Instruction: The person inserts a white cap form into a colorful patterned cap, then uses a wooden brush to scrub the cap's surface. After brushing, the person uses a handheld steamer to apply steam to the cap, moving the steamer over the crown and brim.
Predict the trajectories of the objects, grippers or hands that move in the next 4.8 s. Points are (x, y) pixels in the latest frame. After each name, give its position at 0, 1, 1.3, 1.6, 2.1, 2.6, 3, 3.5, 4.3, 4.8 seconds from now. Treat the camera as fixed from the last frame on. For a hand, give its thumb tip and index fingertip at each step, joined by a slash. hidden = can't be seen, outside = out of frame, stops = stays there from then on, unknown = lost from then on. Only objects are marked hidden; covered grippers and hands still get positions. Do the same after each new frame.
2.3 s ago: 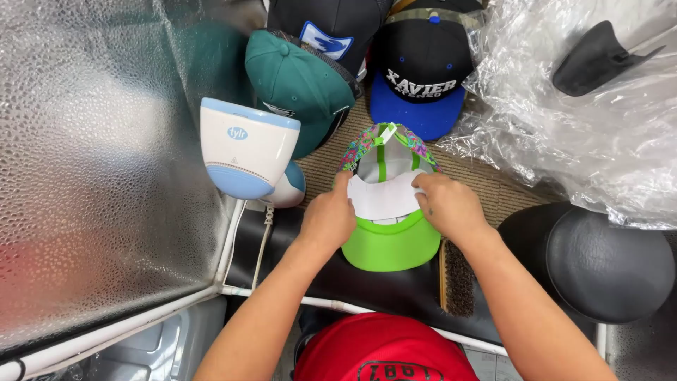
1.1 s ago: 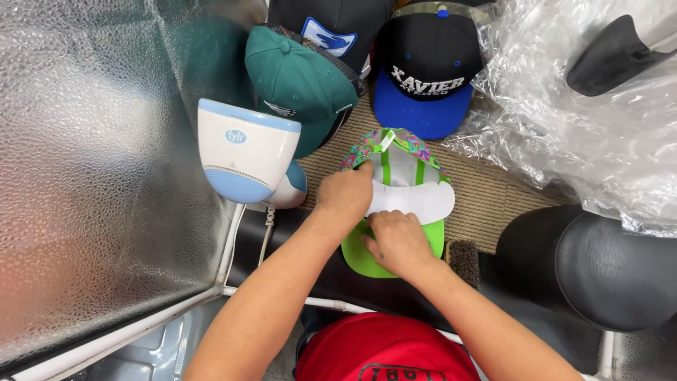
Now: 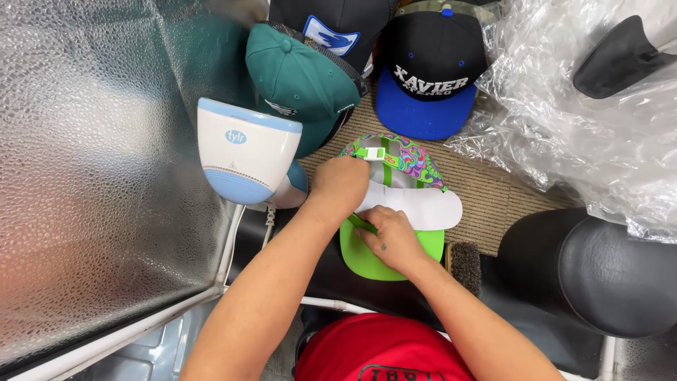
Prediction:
colorful patterned cap with green brim: (394, 205) (392, 206) (397, 208) (397, 210) (399, 207) (400, 205) (389, 205) (388, 209) (391, 209) (403, 193)
white cap form insert: (407, 206) (397, 205) (415, 205) (410, 212) (413, 206) (424, 206) (388, 216) (386, 217) (382, 215) hidden
left hand: (351, 175)/(356, 179) (370, 188)/(375, 175) (411, 219)/(406, 181) (413, 203)/(417, 169) (400, 186)/(413, 178) (409, 207)/(418, 192) (371, 262)/(371, 196) (365, 260)/(358, 200) (352, 223)/(340, 200) (401, 278)/(392, 251)
right hand: (358, 228)/(361, 221) (427, 177)/(428, 189) (439, 184)/(434, 200) (418, 205)/(417, 211) (445, 221)/(444, 216) (439, 219)/(442, 220) (417, 253)/(397, 206) (411, 254)/(407, 194) (412, 208)/(402, 190) (409, 187)/(398, 171)

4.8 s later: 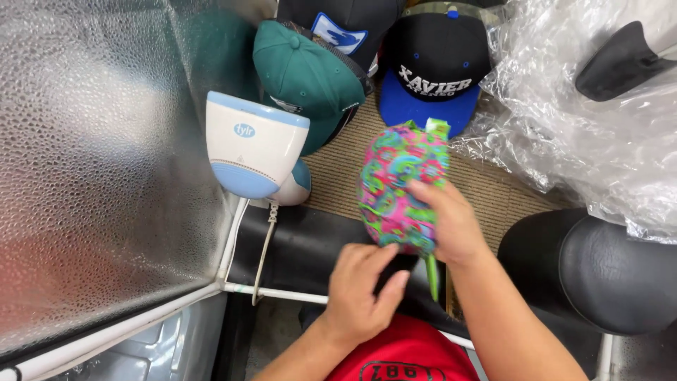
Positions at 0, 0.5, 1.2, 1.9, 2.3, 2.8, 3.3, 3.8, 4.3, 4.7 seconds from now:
colorful patterned cap with green brim: (404, 193) (411, 207) (393, 204) (394, 213) (573, 301) (665, 379) (399, 205) (418, 221) (412, 195) (404, 193)
black dome-shaped hat mold: (599, 270) (599, 270) (599, 270) (599, 270) (604, 265) (614, 256) (501, 193) (415, 144) hidden hidden
left hand: (402, 275)/(394, 249) (354, 218)/(356, 204) (342, 220)/(339, 210) (335, 200)/(340, 209) (492, 246)/(494, 252) (558, 308)/(561, 268) (337, 186)/(342, 195) (369, 168)/(374, 168) (358, 134)/(355, 146) (361, 127)/(355, 140)
right hand: (411, 186)/(399, 171) (469, 181)/(445, 163) (446, 181)/(447, 162) (511, 261)/(507, 232) (670, 334)/(675, 323) outside (460, 194)/(465, 189) (461, 186)/(451, 162) (460, 149)/(454, 120) (457, 146)/(448, 121)

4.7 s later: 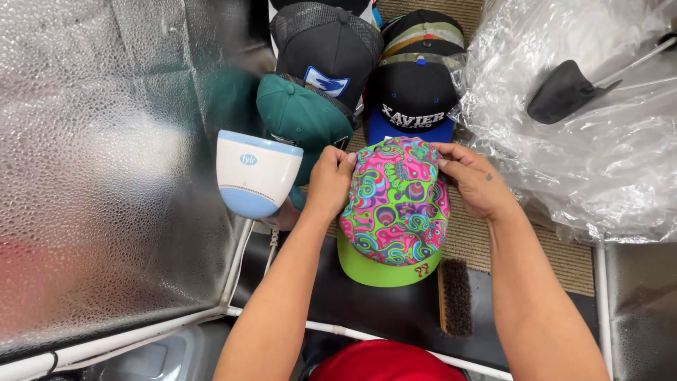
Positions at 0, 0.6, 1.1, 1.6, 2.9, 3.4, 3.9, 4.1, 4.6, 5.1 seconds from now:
colorful patterned cap with green brim: (394, 210) (395, 206) (393, 207) (395, 209) (397, 223) (395, 224) (394, 223) (394, 221) (395, 229) (391, 228)
left hand: (352, 154)/(348, 165) (353, 146)/(351, 156) (357, 153)/(357, 162) (359, 154)/(360, 166) (331, 227)/(344, 236) (339, 229)/(345, 238) (334, 215)/(336, 220) (346, 172)/(348, 185) (354, 185)/(354, 182) (326, 181)/(328, 198)
right hand: (436, 166)/(426, 146) (433, 154)/(426, 150) (430, 159)/(424, 144) (438, 148)/(433, 137) (453, 174)/(445, 189) (441, 206)/(436, 214) (457, 188)/(448, 201) (436, 164)/(434, 177) (440, 179)/(436, 186) (439, 171)/(442, 189)

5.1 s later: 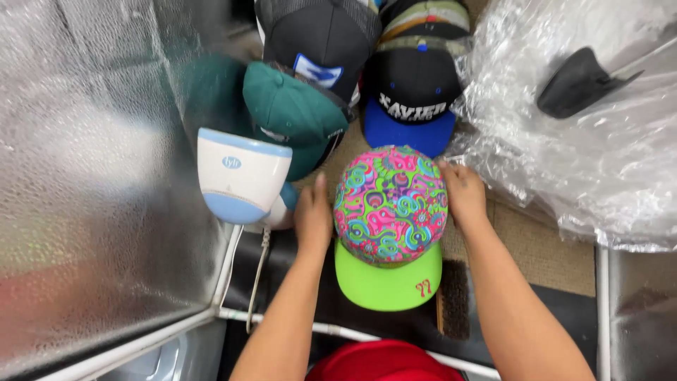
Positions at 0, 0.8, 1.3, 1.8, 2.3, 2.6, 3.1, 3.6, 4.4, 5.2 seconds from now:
wooden bristle brush: (452, 300) (452, 300) (451, 304) (501, 291) (421, 165) (373, 203) (402, 155) (378, 180) (385, 174) (453, 179)
left hand: (322, 176)/(324, 192) (371, 286)/(370, 292) (362, 287)/(351, 295) (417, 260)/(401, 239) stops
right hand: (441, 165)/(443, 183) (377, 147)/(374, 148) (437, 263)/(465, 254) (539, 321)/(518, 293) (431, 190)/(416, 164) (380, 226)/(378, 206) (405, 170)/(411, 154) (393, 201)/(383, 185) (390, 198)/(394, 182) (465, 188)/(464, 170)

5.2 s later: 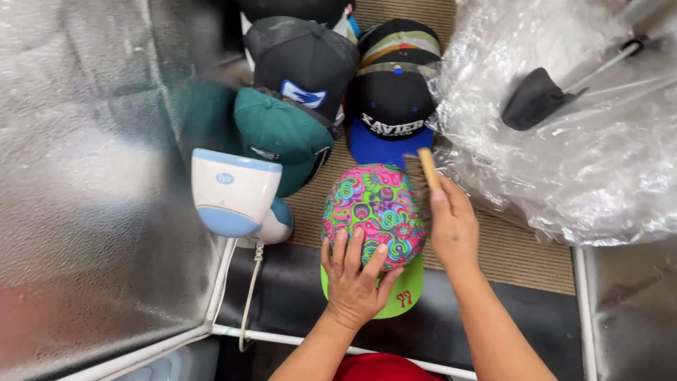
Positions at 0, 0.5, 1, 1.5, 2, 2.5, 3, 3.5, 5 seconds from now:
wooden bristle brush: (425, 185) (409, 205) (425, 179) (433, 218) (393, 169) (329, 164) (369, 193) hidden (332, 174)
left hand: (400, 270)/(384, 248) (397, 270)/(382, 248) (398, 269)/(381, 247) (396, 270)/(382, 247) (393, 263)/(367, 233) (334, 173)/(318, 155) (373, 215)/(375, 183) (374, 161)/(347, 157) (341, 180)/(340, 157)
right hand: (439, 194)/(438, 178) (412, 231)/(418, 207) (437, 185)/(429, 185) (441, 242)/(449, 218) (398, 189)/(410, 171) (403, 211)/(423, 180) (379, 258)/(389, 227) (373, 260)/(387, 231) (374, 263)/(387, 233)

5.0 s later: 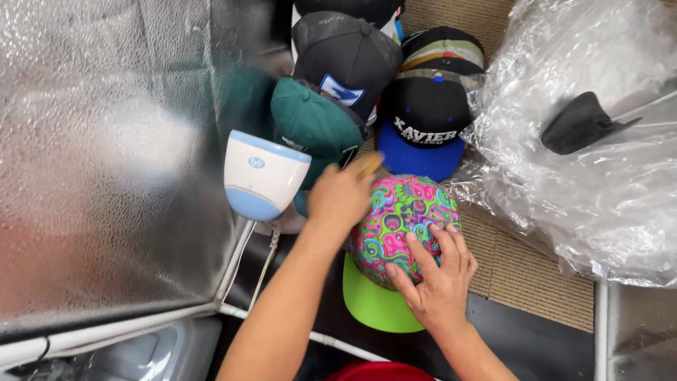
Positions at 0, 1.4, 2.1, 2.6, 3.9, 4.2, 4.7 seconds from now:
wooden bristle brush: (362, 171) (350, 231) (338, 219) (379, 192) (419, 160) (442, 186) (415, 197)
left hand: (370, 179)/(372, 156) (349, 247)/(336, 224) (337, 225)/(337, 224) (372, 209)/(363, 185) (427, 168)/(411, 164) (447, 202)/(438, 182) (407, 217)/(404, 196)

